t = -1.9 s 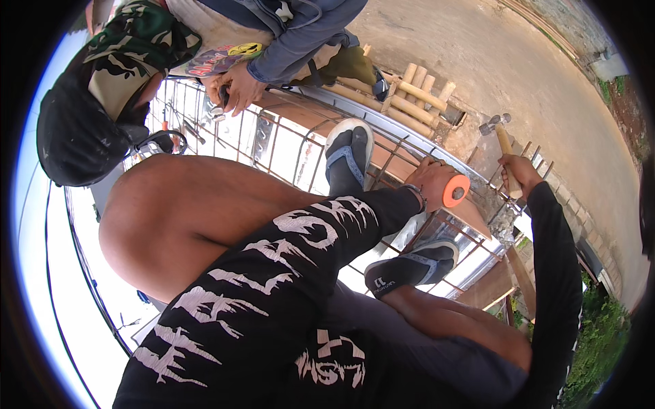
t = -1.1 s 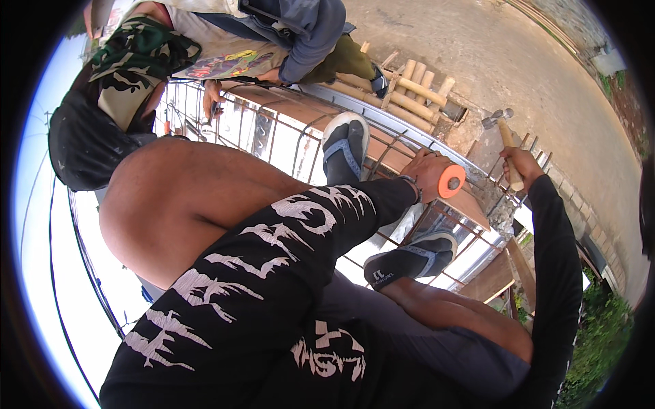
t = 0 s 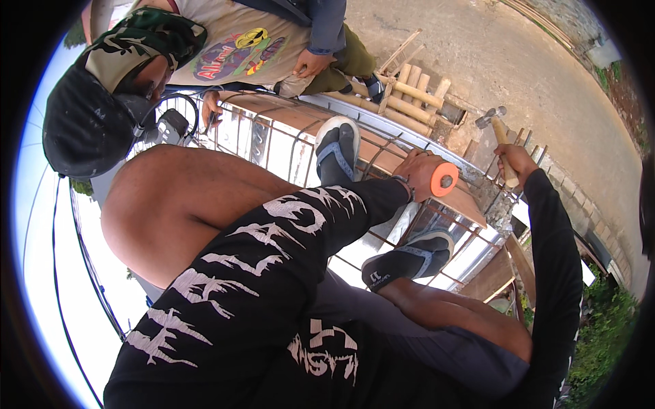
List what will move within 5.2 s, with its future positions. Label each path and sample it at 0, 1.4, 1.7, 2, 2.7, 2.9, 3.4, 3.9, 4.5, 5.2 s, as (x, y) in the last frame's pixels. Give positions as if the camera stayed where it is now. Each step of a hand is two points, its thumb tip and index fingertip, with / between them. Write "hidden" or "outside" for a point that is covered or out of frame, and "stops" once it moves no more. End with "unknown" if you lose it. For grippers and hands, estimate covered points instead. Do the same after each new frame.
chisel with orange hand guard: (439, 176) (404, 159) (407, 183) (406, 185) (404, 187) (406, 186) (408, 186) (408, 186) (413, 191) (546, 221)
wooden-handled hammer: (501, 141) (479, 149) (468, 154) (467, 157) (470, 176) (474, 159) (474, 177) (476, 155) (457, 120) (424, 137)
left hand: (441, 184)/(446, 171) (409, 166)/(415, 156) (414, 192)/(418, 183) (413, 193)/(416, 185) (413, 194)/(415, 183) (413, 193)/(415, 184) (415, 192)/(417, 183) (416, 191)/(418, 182) (420, 194)/(424, 186) (558, 243)/(569, 213)
right hand: (496, 147)/(499, 155) (470, 146)/(472, 155) (464, 156)/(467, 163) (468, 163)/(465, 160) (482, 189)/(479, 165) (479, 181)/(479, 157) (483, 195)/(481, 171) (482, 177)/(482, 154) (453, 125)/(453, 128) (428, 143)/(424, 140)

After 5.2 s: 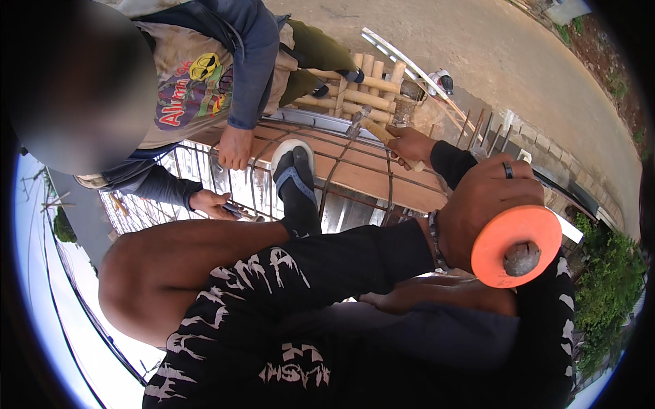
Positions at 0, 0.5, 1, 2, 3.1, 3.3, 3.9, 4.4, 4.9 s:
chisel with orange hand guard: (510, 235) (535, 216) (553, 252) (546, 240) (513, 257) (528, 261) (464, 312) (364, 325) (240, 344)
wooden-handled hammer: (383, 137) (388, 119) (383, 133) (410, 131) (426, 128) (425, 120) (447, 124) (457, 124) (453, 131)
left hand: (524, 254)/(535, 226) (548, 219)/(556, 198) (570, 269)/(575, 240) (552, 254)/(564, 225) (541, 289)/(530, 257) (552, 290)/(539, 260) (476, 342)/(481, 319) (371, 349)/(389, 333) (294, 379)/(278, 354)
right hand: (388, 144)/(384, 139) (391, 132)/(388, 121) (412, 164)/(397, 125) (426, 156)/(424, 124) (420, 141)/(423, 142) (425, 132)/(429, 138) (440, 131)/(444, 136) (449, 130)/(451, 132) (447, 137)/(450, 139)

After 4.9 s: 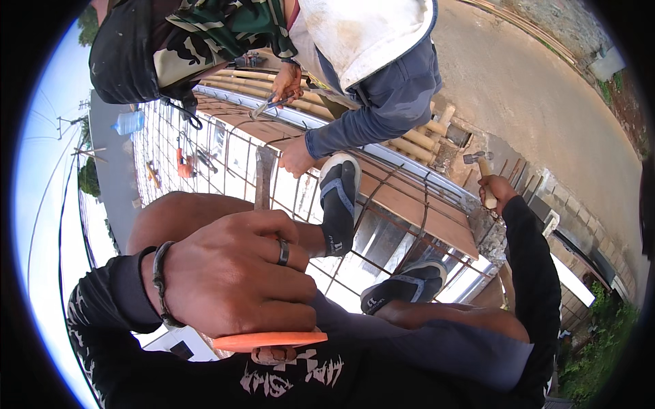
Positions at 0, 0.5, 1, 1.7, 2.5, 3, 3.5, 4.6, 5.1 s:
chisel with orange hand guard: (268, 302) (329, 293) (334, 290) (346, 292) (327, 283) (317, 279) (299, 269) (371, 161) (445, 187)
wooden-handled hammer: (486, 176) (489, 175) (488, 177) (491, 176) (492, 181) (534, 161) (557, 202) (491, 305) (496, 295)
left hand: (310, 348)/(301, 320) (345, 320)/(338, 304) (354, 316)/(342, 302) (364, 319)/(354, 304) (337, 309)/(339, 298) (326, 307)/(333, 294) (313, 304)/(305, 278) (377, 202)/(384, 191) (446, 194)/(450, 184)
right hand: (480, 181)/(482, 183) (485, 182)/(486, 184) (483, 184)/(485, 187) (488, 190)/(493, 200) (487, 190)/(491, 202) (532, 175)/(532, 177) (551, 226)/(550, 223) (475, 310)/(476, 311) (480, 301)/(482, 302)

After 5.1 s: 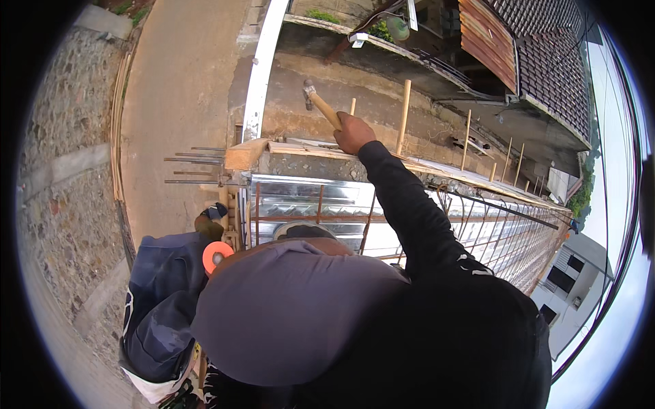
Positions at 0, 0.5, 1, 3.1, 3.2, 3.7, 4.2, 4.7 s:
chisel with orange hand guard: (218, 258) (257, 233) (252, 222) (254, 213) stops
left hand: (222, 255)/(215, 251) (265, 225)/(250, 222) (256, 221)/(247, 218) (257, 214)/(249, 210) stops
right hand: (339, 131)/(342, 124) (348, 143)/(342, 128) (308, 244)/(291, 231) (232, 342)/(235, 331) (228, 342)/(231, 331) (235, 354)/(226, 346) (234, 358)/(223, 350) (232, 353)/(219, 348)

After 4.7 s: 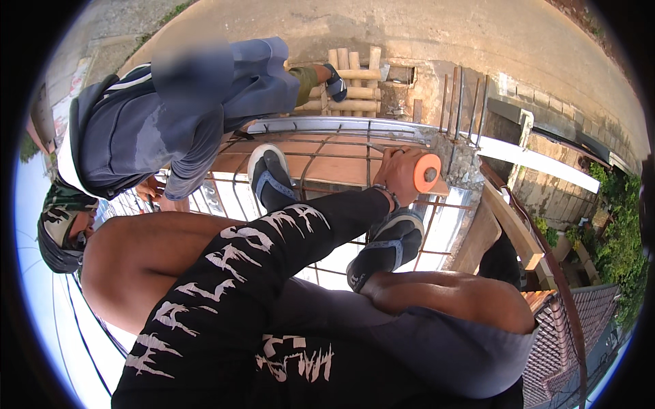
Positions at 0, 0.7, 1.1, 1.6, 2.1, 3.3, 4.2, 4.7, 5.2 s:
chisel with orange hand guard: (422, 171) (429, 168) (429, 167) (426, 166) (421, 161) (428, 133) (493, 123) (489, 130) (491, 140)
wooden-handled hammer: hidden hidden hidden hidden hidden hidden (571, 279) (574, 344) (532, 256)
left hand: (425, 178)/(428, 163) (430, 177)/(433, 161) (429, 176)/(433, 159) (425, 176)/(429, 159) (439, 138)/(455, 154) (463, 148)/(461, 150) (511, 137)/(513, 123) (507, 145)/(508, 132) (501, 153)/(510, 150)
right hand: (421, 334)/(405, 304) (418, 294)/(408, 269) (417, 296)/(408, 273) (421, 314)/(416, 292) (423, 344)/(426, 329) (450, 327)/(448, 328) (561, 285)/(562, 275) (581, 356)/(598, 315) (501, 279)/(508, 260)

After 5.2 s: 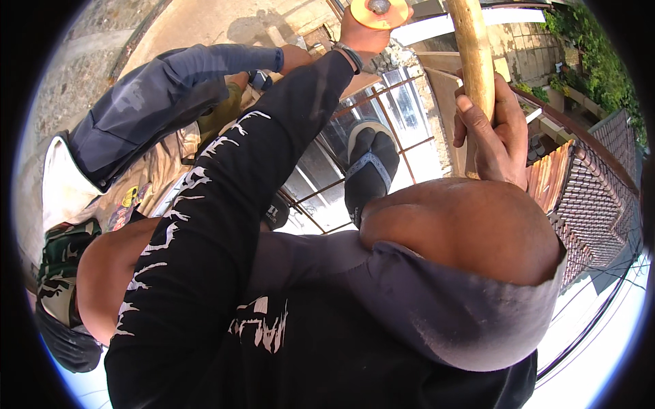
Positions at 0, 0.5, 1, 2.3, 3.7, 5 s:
chisel with orange hand guard: (377, 13) (377, 17) (375, 21) (350, 7) (383, 19) (398, 27)
wooden-handled hammer: (474, 56) (487, 65) (436, 64) (487, 45) (440, 55) (447, 51)
left hand: (394, 17)/(400, 9) (399, 19)/(405, 10) (390, 17)/(391, 7) outside (397, 14)/(400, 11) outside
right hand: (462, 98)/(459, 81) (477, 96)/(494, 77) (443, 93)/(451, 86) (470, 96)/(469, 90) (441, 86)/(448, 83) (435, 65)/(447, 63)

